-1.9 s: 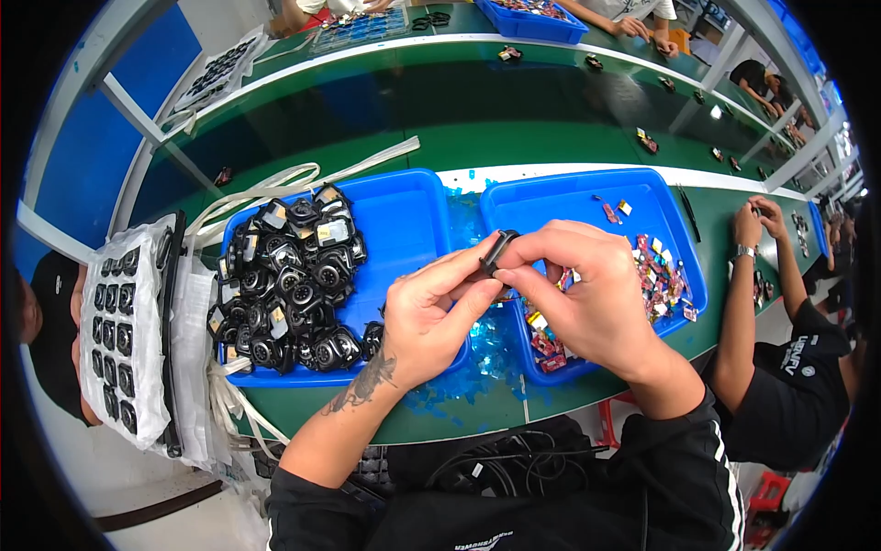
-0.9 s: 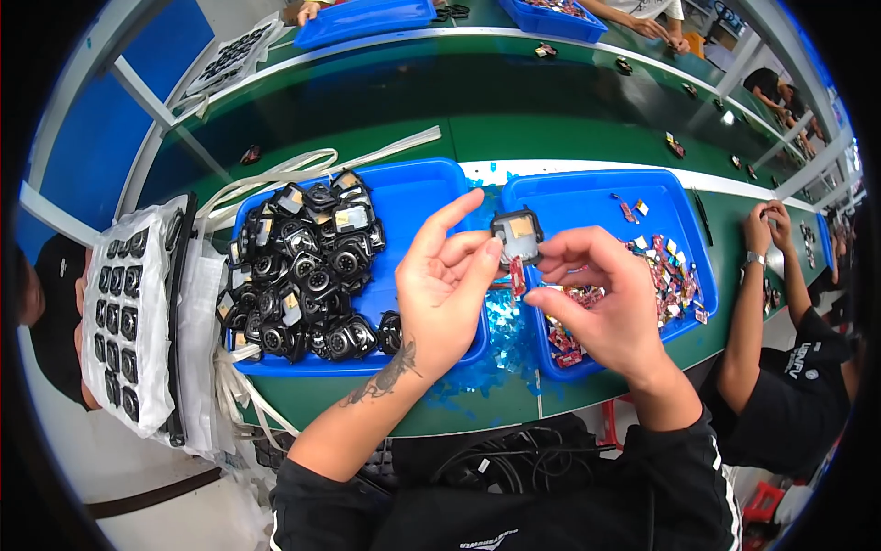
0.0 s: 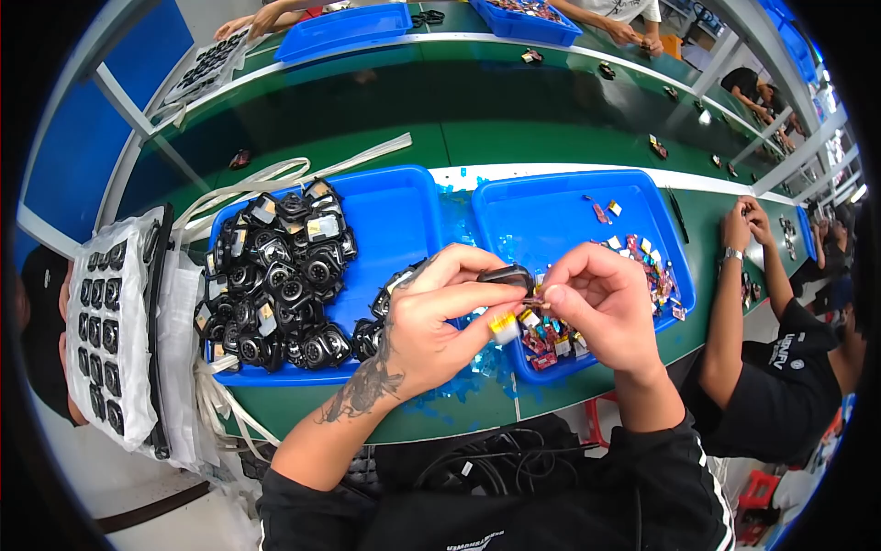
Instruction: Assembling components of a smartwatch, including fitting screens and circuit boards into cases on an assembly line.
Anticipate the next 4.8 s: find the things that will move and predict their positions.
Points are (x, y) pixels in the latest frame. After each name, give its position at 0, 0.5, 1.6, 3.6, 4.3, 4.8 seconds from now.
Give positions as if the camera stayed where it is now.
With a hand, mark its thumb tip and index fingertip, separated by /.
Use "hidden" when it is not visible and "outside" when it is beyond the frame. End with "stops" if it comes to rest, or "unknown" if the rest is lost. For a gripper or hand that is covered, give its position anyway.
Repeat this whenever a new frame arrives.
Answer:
black smartwatch case: (505, 280) (504, 282) (515, 263) (540, 127) stops
red circuit board with battery: (526, 304) (520, 299) (515, 284) (534, 123) stops
red circuit board with battery: hidden hidden hidden (532, 292) (501, 302) (489, 280)
left hand: (501, 308)/(522, 284) (509, 310)/(513, 292) (504, 297)/(477, 222) (502, 300)/(501, 264) (508, 295)/(506, 291) (484, 268)/(482, 264)
right hand: (547, 293)/(545, 288) (536, 290)/(534, 288) (524, 280)/(546, 251) (545, 272)/(549, 260) (519, 278)/(530, 268) (520, 279)/(516, 266)

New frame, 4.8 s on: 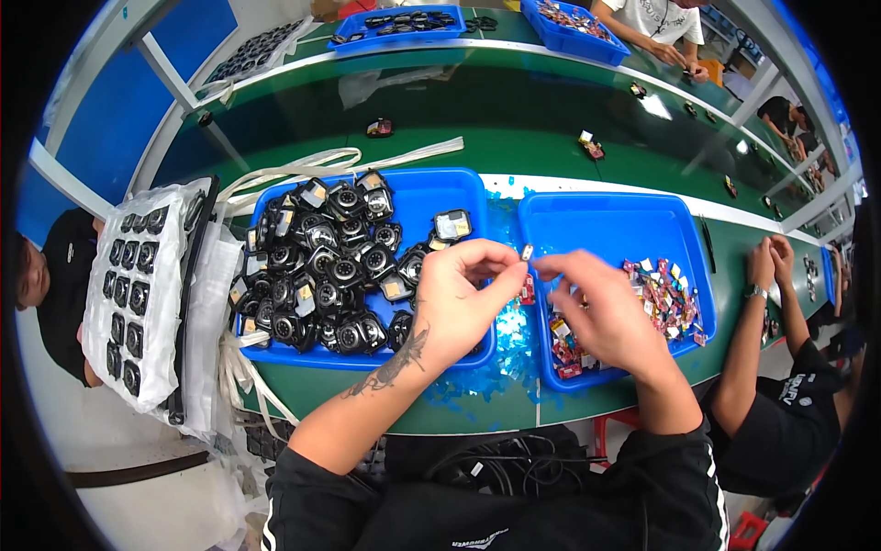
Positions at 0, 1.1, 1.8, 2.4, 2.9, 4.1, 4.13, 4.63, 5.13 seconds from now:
black smartwatch case: hidden (510, 237) (590, 262) (602, 268) (582, 251) (579, 271) (578, 269) (581, 273) (529, 212)
red circuit board with battery: (527, 285) (566, 311) (590, 301) (602, 311) (583, 290) (587, 298) (583, 298) (586, 299) (529, 234)
left hand: (524, 273)/(522, 269) (486, 240)/(487, 224) (529, 286)/(540, 241) (530, 296)/(542, 250) (525, 271)/(528, 228) (540, 303)/(556, 269) (538, 301)/(555, 268) (542, 301)/(547, 251) (523, 284)/(480, 212)
right hand: (555, 287)/(553, 275) (551, 291)/(551, 277) (548, 272)/(553, 265) (552, 281)/(577, 280) (545, 314)/(571, 281) (560, 299)/(574, 285) (559, 296)/(574, 284) (565, 293)/(586, 281) (543, 212)/(548, 163)

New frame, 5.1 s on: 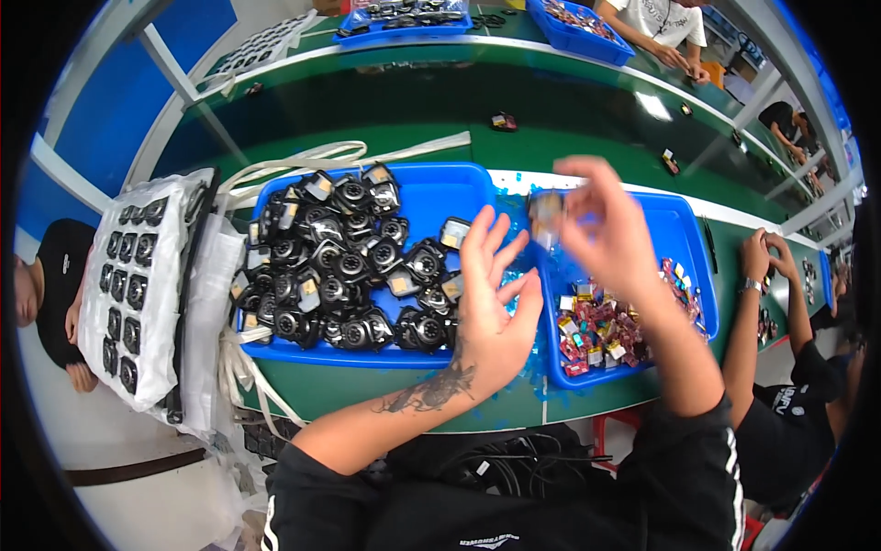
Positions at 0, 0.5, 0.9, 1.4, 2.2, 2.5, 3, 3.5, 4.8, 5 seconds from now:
black smartwatch case: (546, 212) (567, 148) (610, 151) stops
red circuit board with battery: (546, 234) (564, 141) (608, 145) stops
black smartwatch case: (456, 233) (484, 240) (508, 247) (494, 249) (520, 271) (526, 266) (533, 253) (548, 259) (556, 266) (551, 268)
red circuit board with battery: hidden hidden hidden hidden (555, 304) (553, 302) (563, 289) (556, 305) (573, 300) (575, 301)
left hand: (536, 284)/(494, 211) (463, 251)/(463, 218) (519, 253)/(512, 235) (488, 235)/(497, 217) (551, 296)/(551, 291) (553, 289)/(555, 293) (536, 273)/(546, 228) (543, 289)/(545, 226) (551, 297)/(569, 272) (548, 304)/(558, 283)
right hand: (556, 213)/(561, 164) (571, 145)/(585, 123) (529, 264)/(525, 249) (583, 286)/(591, 281) (582, 297)/(587, 287) (570, 257)/(553, 233) (587, 287)/(593, 276) (556, 280)/(557, 265) (587, 297)/(582, 285) (593, 292)/(585, 283)

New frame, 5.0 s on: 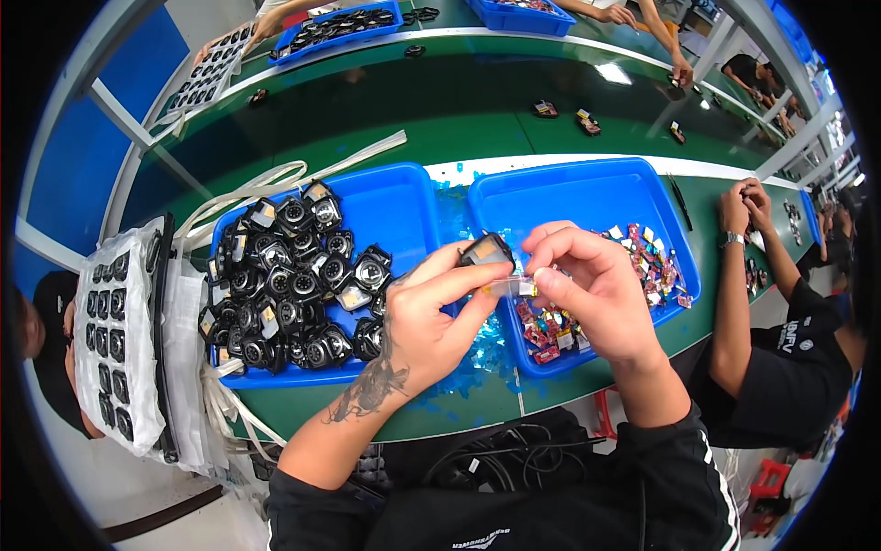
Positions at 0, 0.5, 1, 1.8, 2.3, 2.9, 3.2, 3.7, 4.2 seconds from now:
black smartwatch case: (486, 255) (503, 263) (495, 263) (492, 125) (515, 120) stops
red circuit board with battery: (518, 287) (508, 262) (504, 264) (490, 121) (517, 118) stops
black smartwatch case: (372, 267) (372, 267) (372, 267) (372, 267) (377, 263) (445, 244) (452, 244) (479, 272) (474, 286)
red circuit board with battery: hidden hidden hidden hidden hidden hidden hidden (560, 287) (526, 298)
left hand: (498, 291)/(504, 268) (503, 288)/(505, 241) (500, 287)/(492, 228) (559, 352)/(586, 340) (524, 352)/(509, 340) (445, 232)/(463, 233) (461, 248)/(457, 217) (519, 286)/(522, 258) (517, 296)/(515, 288)
right hand: (540, 273)/(531, 264) (521, 276)/(533, 244) (516, 274)/(522, 219) (495, 122)/(506, 103) (396, 259)/(388, 234) (543, 248)/(542, 233) (529, 288)/(532, 275) (560, 272)/(567, 268) (529, 273)/(525, 249)

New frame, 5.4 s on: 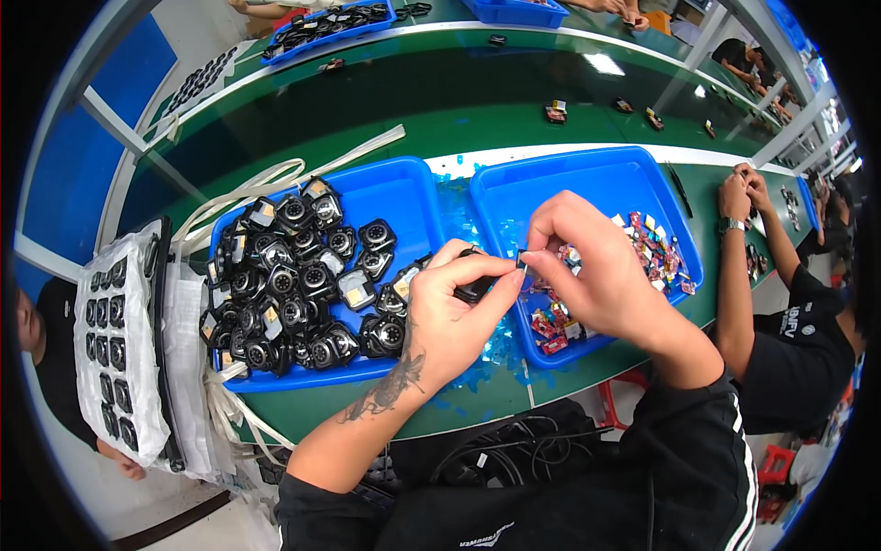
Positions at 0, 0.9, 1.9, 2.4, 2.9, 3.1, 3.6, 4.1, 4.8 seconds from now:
black smartwatch case: (474, 277) (476, 280) (469, 253) (499, 250) (507, 238) (509, 238) (515, 241) (523, 249) (493, 245)
red circuit board with battery: (529, 281) (515, 292) (548, 266) (548, 283) (530, 274) (521, 271) (537, 284) (534, 290) (502, 290)
left hand: (516, 283)/(516, 269) (507, 266)/(522, 261) (478, 265)/(461, 217) (492, 270)/(490, 230) (496, 268)/(495, 225) (503, 274)/(500, 227) (503, 274)/(506, 231) (500, 289)/(503, 237) (482, 259)/(478, 241)
right hand: (532, 264)/(539, 254) (517, 249)/(508, 252) (549, 247)/(547, 236) (515, 266)/(509, 251) (530, 258)/(526, 238) (524, 258)/(525, 243) (523, 262)/(522, 253) (520, 266)/(554, 267) (512, 317)/(524, 270)

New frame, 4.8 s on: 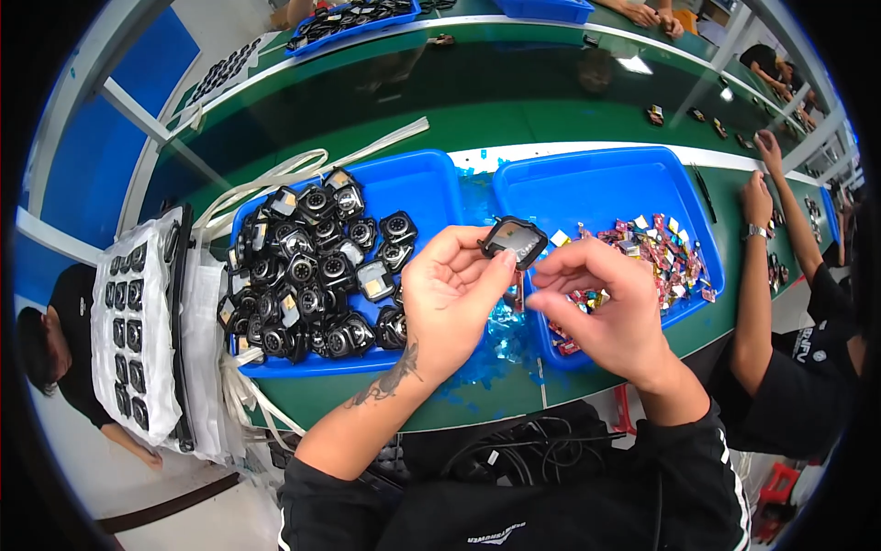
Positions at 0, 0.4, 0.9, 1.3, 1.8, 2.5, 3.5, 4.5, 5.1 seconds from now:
black smartwatch case: (513, 242) (496, 245) (531, 261) (542, 268) (539, 251) (509, 249) (551, 102) stops
red circuit board with battery: (520, 288) (519, 283) (555, 298) (567, 296) (548, 277) (505, 266) (543, 103) stops
black smartwatch case: hidden hidden hidden hidden hidden hidden (400, 246) (469, 241) (491, 246)
red circuit board with battery: hidden hidden hidden hidden hidden hidden hidden (580, 229) (552, 279)
left hand: (504, 255)/(500, 238) (508, 260)/(492, 205) (505, 289)/(545, 266) (522, 303)/(539, 284) (536, 293)/(546, 259) (521, 274)/(491, 225) (554, 344)/(576, 358) (512, 262)/(527, 234) (537, 292)/(536, 274)
right hand: (530, 315)/(544, 270) (547, 291)/(551, 270) (562, 284)/(557, 277) (571, 288)/(567, 280) (552, 285)/(572, 258) (535, 264)/(537, 216) (407, 237)/(413, 225) (586, 210)/(597, 227) (567, 256)/(561, 252)

